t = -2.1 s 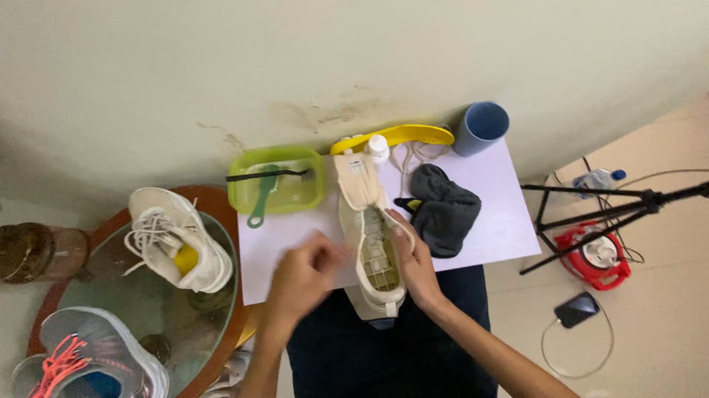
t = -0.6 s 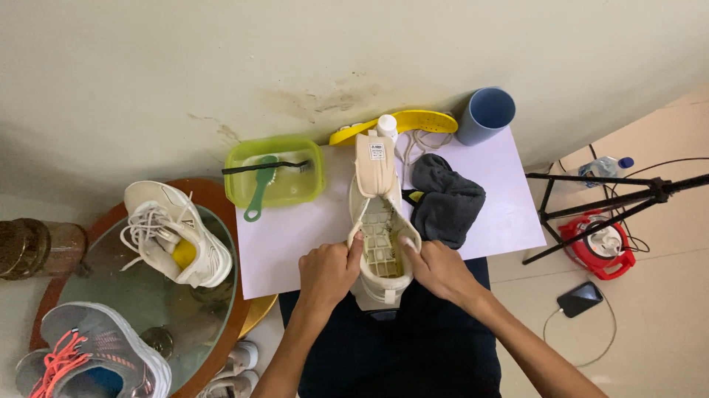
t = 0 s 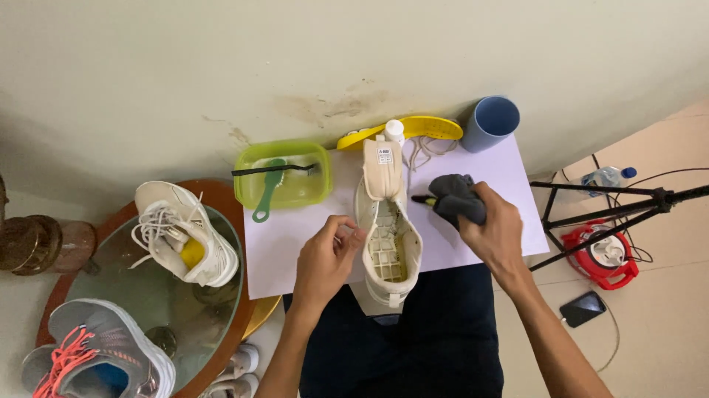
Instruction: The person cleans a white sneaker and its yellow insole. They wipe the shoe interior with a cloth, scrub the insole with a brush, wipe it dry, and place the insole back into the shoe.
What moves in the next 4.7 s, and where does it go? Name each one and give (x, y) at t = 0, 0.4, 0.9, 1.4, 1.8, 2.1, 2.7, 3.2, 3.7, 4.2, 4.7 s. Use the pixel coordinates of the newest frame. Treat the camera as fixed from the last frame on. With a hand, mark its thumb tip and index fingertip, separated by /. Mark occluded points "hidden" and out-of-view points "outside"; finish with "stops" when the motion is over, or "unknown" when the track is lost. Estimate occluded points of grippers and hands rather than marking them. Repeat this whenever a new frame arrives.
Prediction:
dark gray and yellow cloth: (455, 199) (372, 242) (369, 239) (372, 221) (374, 233) (370, 237) (369, 249) (374, 263) (379, 266) (368, 283) (374, 250)
left hand: (362, 230)/(354, 230) (352, 232)/(363, 225) (357, 231)/(367, 229) (361, 228)/(355, 216) (366, 226)/(361, 244) (357, 224)/(357, 241) (350, 223)/(354, 242) (356, 219)/(361, 238) (352, 221)/(361, 232) (346, 220)/(356, 232) (348, 221)/(355, 234)
right hand: (463, 215)/(464, 202) (393, 274)/(374, 235) (349, 279)/(374, 230) (371, 243)/(381, 240) (358, 258)/(380, 250) (364, 249)/(381, 254) (358, 264)/(385, 264) (379, 297)/(391, 276) (367, 288)/(387, 280) (367, 301)/(381, 288) (367, 266)/(380, 256)

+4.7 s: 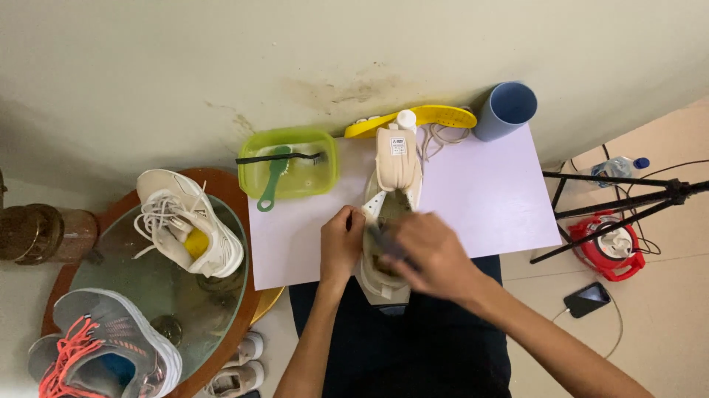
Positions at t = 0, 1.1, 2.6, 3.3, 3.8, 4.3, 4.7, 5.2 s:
white unlaced sneaker: (391, 216) (397, 218) (392, 224) (391, 223) (394, 223) (408, 240) (409, 247) (407, 166)
dark gray and yellow cloth: (387, 244) (496, 211) stops
left hand: (357, 213)/(364, 226) (386, 250)/(393, 224) (366, 247)/(377, 233) (379, 260)/(378, 224) (388, 291)/(384, 278) (356, 244)/(348, 220) (385, 248)/(325, 197) (394, 214)/(293, 139)
right hand: (379, 260)/(392, 249) (417, 192)/(430, 154) (413, 232)/(406, 234) (405, 238)/(401, 232) (416, 214)/(413, 180) (426, 222)/(414, 207) (443, 202)/(414, 196) (476, 169)/(442, 150)

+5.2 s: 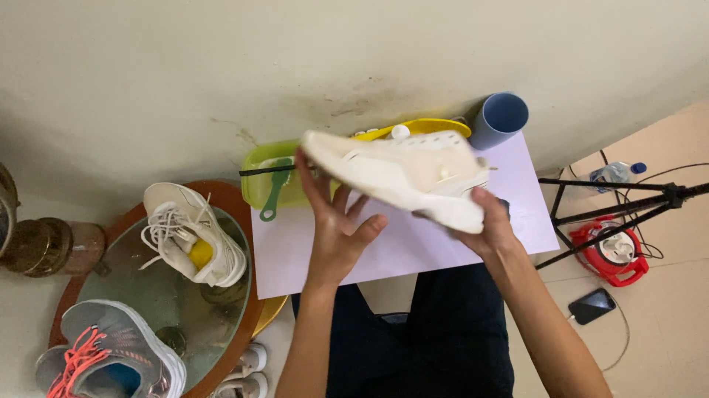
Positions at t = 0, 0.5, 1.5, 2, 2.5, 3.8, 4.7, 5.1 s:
white unlaced sneaker: (404, 175) (488, 157) (443, 186) (441, 187) (422, 206) (395, 226) (389, 225) (389, 221)
dark gray and yellow cloth: (502, 208) (476, 210) (389, 239) (354, 223) (366, 252) (492, 218) stops
black toothbrush: (277, 169) (277, 169) (277, 169) (277, 169) (277, 169) (277, 169) (295, 166) (289, 170)
left hand: (391, 220)/(295, 151) (522, 235)/(499, 232) (411, 271)/(416, 243) (376, 239)/(373, 218) (384, 273)/(388, 254) (271, 172)/(267, 161) (283, 174)/(279, 171) (281, 183)/(274, 180)
right hand: (470, 176)/(438, 158) (567, 179)/(533, 141) (508, 205)/(482, 169) (502, 204)/(478, 166) (474, 212)/(470, 187) (431, 217)/(436, 197) (430, 215)/(433, 197) (412, 204)/(412, 183)

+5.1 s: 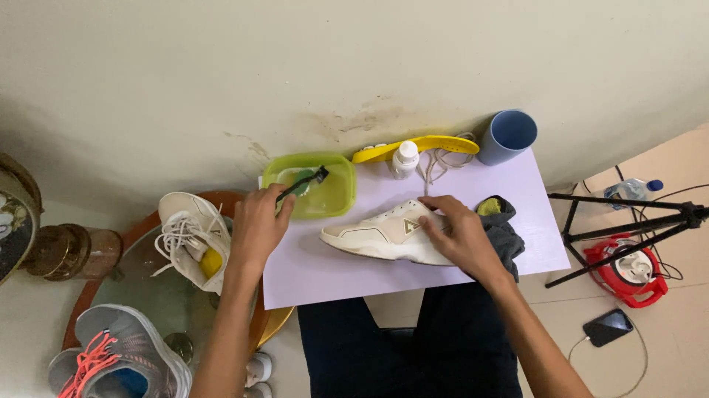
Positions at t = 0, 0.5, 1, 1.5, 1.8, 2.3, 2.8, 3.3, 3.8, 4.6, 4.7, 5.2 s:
white unlaced sneaker: (397, 235) (400, 237) (400, 237) (399, 237) (424, 240) (586, 235) (547, 235) (542, 225) (540, 232) stops
dark gray and yellow cloth: (500, 235) (483, 251) (486, 252) (502, 241) (498, 240) (491, 239) (467, 238) (473, 238) (457, 235) stops
yellow insole: (418, 145) (418, 145) (418, 145) (418, 145) (418, 145) (418, 145) (418, 145) (416, 145) (429, 116) (385, 259) (384, 256) (378, 256)
left hand: (291, 197)/(285, 193) (302, 199)/(303, 189) (307, 206)/(304, 193) (365, 229)/(367, 216) (362, 216)/(366, 202) (521, 277)/(534, 230) (483, 248)/(487, 223) (464, 131)/(464, 136) (453, 97)/(451, 101) (282, 222)/(284, 215) (282, 211)/(283, 202) (284, 181)/(286, 191)
right hand: (419, 220)/(420, 200) (477, 210)/(485, 214) (497, 195)/(488, 226) (414, 223)/(421, 227) (445, 224)/(456, 233) (605, 284)/(641, 280) (544, 269)/(558, 254) (537, 262)/(547, 247) (467, 237)/(460, 218) (412, 254)/(401, 242) (398, 248)/(394, 236) (365, 282)/(359, 244)

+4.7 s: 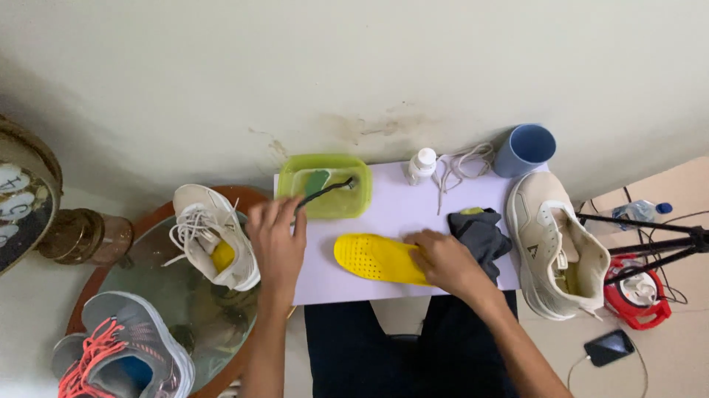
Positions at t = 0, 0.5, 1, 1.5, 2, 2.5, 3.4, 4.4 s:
yellow insole: (395, 260) (389, 259) (384, 257) stops
green scrub brush: (312, 187) (307, 186) (306, 188) (289, 188) (352, 266) (331, 253) (368, 261) (340, 245)
left hand: (301, 208)/(303, 200) (301, 180)/(302, 190) (306, 192)/(298, 199) (288, 190)/(282, 177) (352, 277)/(345, 264) (334, 263)/(327, 258) (370, 276)/(359, 260) (342, 256)/(336, 251)
right hand: (411, 252)/(407, 240) (376, 284)/(373, 247) (369, 282)/(368, 247) (370, 281)/(370, 246) (371, 272)/(379, 230) (370, 274)/(379, 229) (380, 275)/(382, 233) (380, 275)/(390, 241)

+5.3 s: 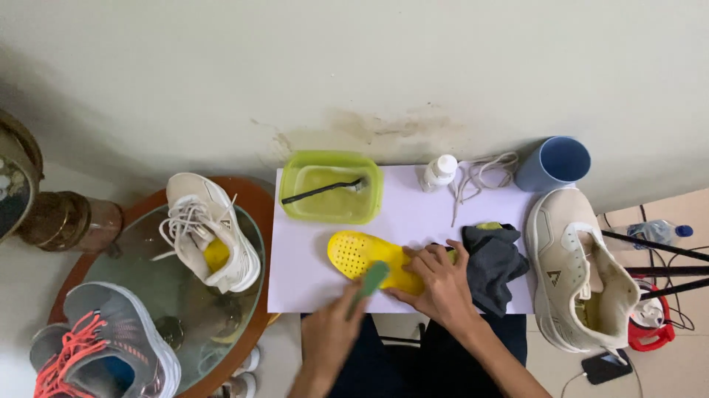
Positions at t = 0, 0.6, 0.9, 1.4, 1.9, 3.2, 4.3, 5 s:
green scrub brush: (368, 287) (366, 263) (351, 252) (390, 272) (341, 264) (407, 270) (416, 281) (414, 294)
left hand: (367, 301)/(359, 281) (367, 280)/(357, 257) (353, 265)/(342, 245) (391, 287)/(382, 265) (345, 278)/(332, 256) (403, 288)/(396, 263) (414, 297)/(409, 273) (413, 313)/(406, 284)
right hand: (384, 290)/(407, 266) (386, 289)/(408, 266) (385, 287)/(408, 267) (391, 293)/(412, 275) (392, 295)/(408, 271) (412, 300)/(443, 243) stops

